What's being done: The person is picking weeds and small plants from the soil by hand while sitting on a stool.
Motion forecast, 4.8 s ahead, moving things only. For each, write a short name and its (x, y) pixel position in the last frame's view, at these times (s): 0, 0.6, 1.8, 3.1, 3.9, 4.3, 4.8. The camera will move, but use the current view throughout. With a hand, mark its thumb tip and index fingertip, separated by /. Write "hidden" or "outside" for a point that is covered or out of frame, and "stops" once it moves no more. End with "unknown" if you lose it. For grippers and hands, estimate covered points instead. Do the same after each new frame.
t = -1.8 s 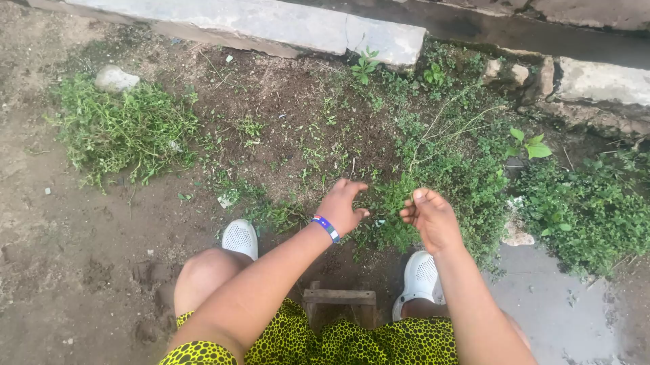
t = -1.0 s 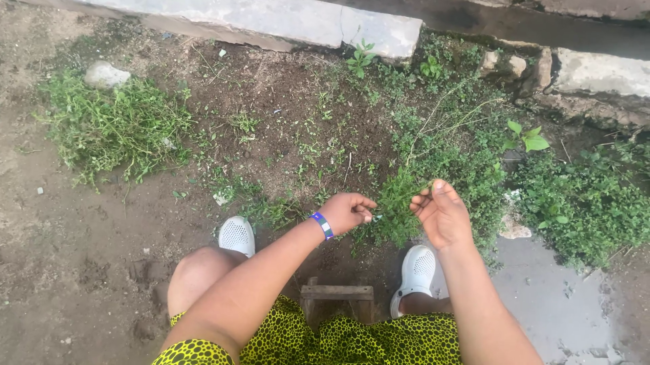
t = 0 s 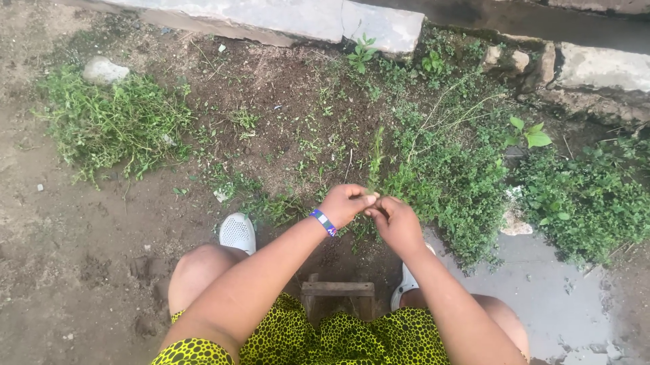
thin leafy weed sprig: (377, 162) (357, 153) (400, 179) (399, 180) (400, 187) (399, 189) (388, 167)
left hand: (373, 203)/(377, 197) (363, 187)/(361, 188) (370, 215)/(372, 213) (363, 216)/(361, 213) (363, 210)/(363, 207) (365, 216)/(366, 213) (354, 198)/(354, 199)
right hand: (370, 212)/(376, 210) (376, 205)/(371, 203) (390, 193)/(389, 195) (378, 201)/(377, 203) (388, 201)/(384, 198) (392, 192)/(396, 207) (459, 176)/(449, 180)

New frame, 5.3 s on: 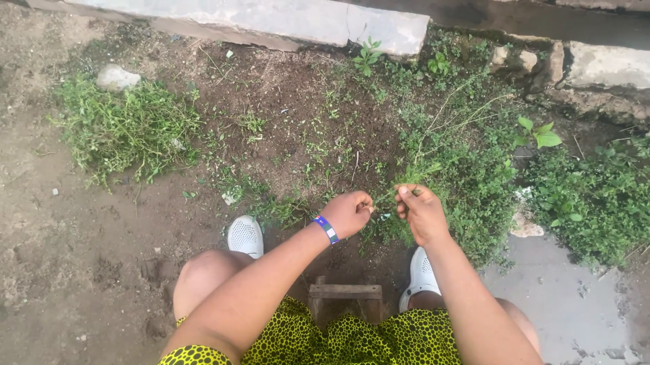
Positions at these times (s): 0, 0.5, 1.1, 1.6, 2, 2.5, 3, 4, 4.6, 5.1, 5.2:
left hand: (371, 210)/(369, 209) (373, 206)/(373, 207) (370, 211)/(369, 208) (378, 206)/(375, 211) (370, 205)/(367, 210) (374, 210)/(371, 214) (366, 207)/(369, 210) (371, 200)/(372, 210) (360, 196)/(363, 204) stops
right hand: (403, 189)/(397, 188) (440, 181)/(436, 180) (373, 210)/(377, 194) (384, 198)/(384, 201) (468, 185)/(468, 183) (405, 189)/(397, 198) (459, 187)/(451, 184) (408, 183)/(404, 196) (430, 173)/(420, 179) (436, 174)/(431, 183) (462, 173)/(456, 178)

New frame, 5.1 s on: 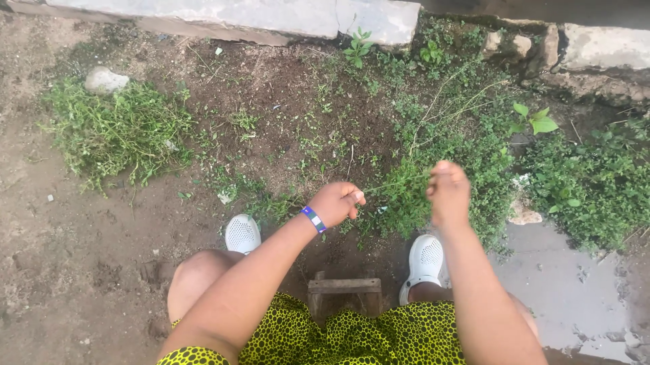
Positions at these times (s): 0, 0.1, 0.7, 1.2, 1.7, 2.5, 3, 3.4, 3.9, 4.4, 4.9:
left hand: (359, 196)/(362, 205) (355, 194)/(359, 203) (359, 196)/(361, 205) (353, 196)/(353, 198) (363, 205)/(362, 207) (363, 206)/(363, 208) (357, 201)/(356, 205) (363, 205)/(361, 208) (382, 199)/(382, 202) (369, 202)/(375, 199) (368, 200)/(368, 202)
right hand: (433, 165)/(429, 175) (460, 163)/(454, 169) (414, 171)/(412, 176) (435, 174)/(436, 172) (385, 189)/(388, 201) (392, 185)/(387, 189) (442, 169)/(436, 169) (399, 179)/(397, 187) (429, 167)/(423, 175) (401, 182)/(395, 187) (455, 168)/(451, 168)

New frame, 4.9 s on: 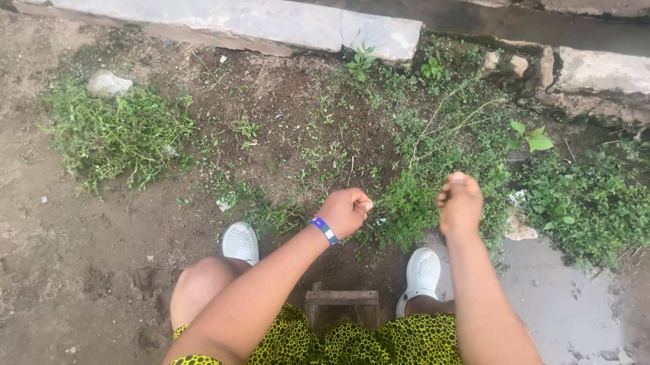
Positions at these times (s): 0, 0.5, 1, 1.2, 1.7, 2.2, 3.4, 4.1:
thin leafy weed sprig: (400, 193) (388, 198) (392, 204) hidden hidden hidden hidden hidden
left hand: (369, 207)/(369, 209) (373, 207)/(372, 207) (370, 199)/(372, 202) (366, 187)/(374, 197) (368, 201)/(361, 179) (341, 193)/(335, 176) (351, 165)/(348, 159) (351, 176)/(348, 165)
right hand: (454, 177)/(451, 177) (390, 197)/(386, 199) (395, 191)/(390, 197) (374, 188)/(371, 195) (415, 195)/(408, 202) (340, 190)/(339, 202) (337, 255)/(343, 232) (314, 227)/(309, 221)

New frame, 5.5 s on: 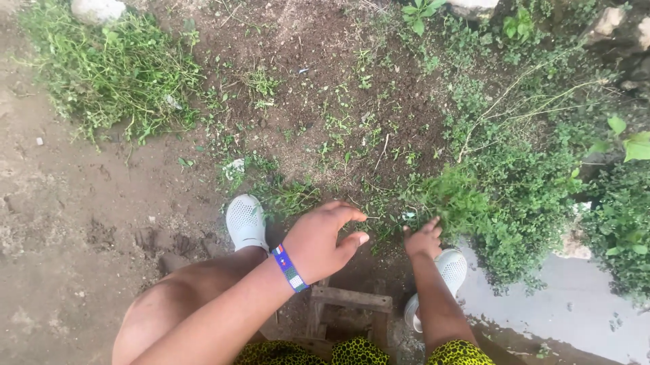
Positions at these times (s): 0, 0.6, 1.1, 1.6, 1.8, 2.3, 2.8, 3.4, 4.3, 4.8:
small bunch of green weeds: hidden hidden (428, 207) (426, 196) (451, 202) (402, 206) (419, 218) (395, 220) (409, 216) hidden
left hand: (364, 237)/(361, 217) (362, 241)/(364, 222) (357, 232)/(363, 215) (405, 235)/(393, 221) (435, 224)/(420, 215) (396, 179)/(408, 178) (422, 246)/(396, 226) (378, 231)/(372, 226) (400, 220)/(396, 215) (436, 222)/(391, 180)
right hand: (404, 229)/(436, 212) (413, 211)/(430, 221) (413, 219)/(415, 221) (430, 210)/(429, 210) (441, 228)/(433, 213) (399, 243)/(415, 209) (418, 231)/(425, 223) (396, 249)/(401, 217) (414, 229)/(413, 217) (397, 236)/(395, 216)

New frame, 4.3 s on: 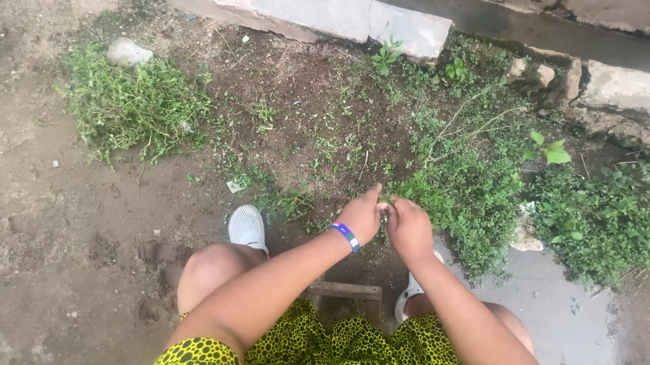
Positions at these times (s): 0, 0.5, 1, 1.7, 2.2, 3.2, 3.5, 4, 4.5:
left hand: (379, 208)/(376, 207) (405, 195)/(371, 178) (352, 191)/(325, 150) (342, 185)/(320, 146) (375, 207)/(364, 173) (369, 233)/(363, 211) (368, 233)/(363, 209) (372, 237)/(370, 214) (364, 236)/(359, 215)
right hand: (391, 208)/(389, 199) (379, 214)/(376, 203) (331, 184)/(321, 175) (325, 201)/(324, 189) (370, 248)/(378, 235) (397, 224)/(397, 225) (395, 247)/(394, 242) (383, 230)/(405, 238) (381, 246)/(383, 247)

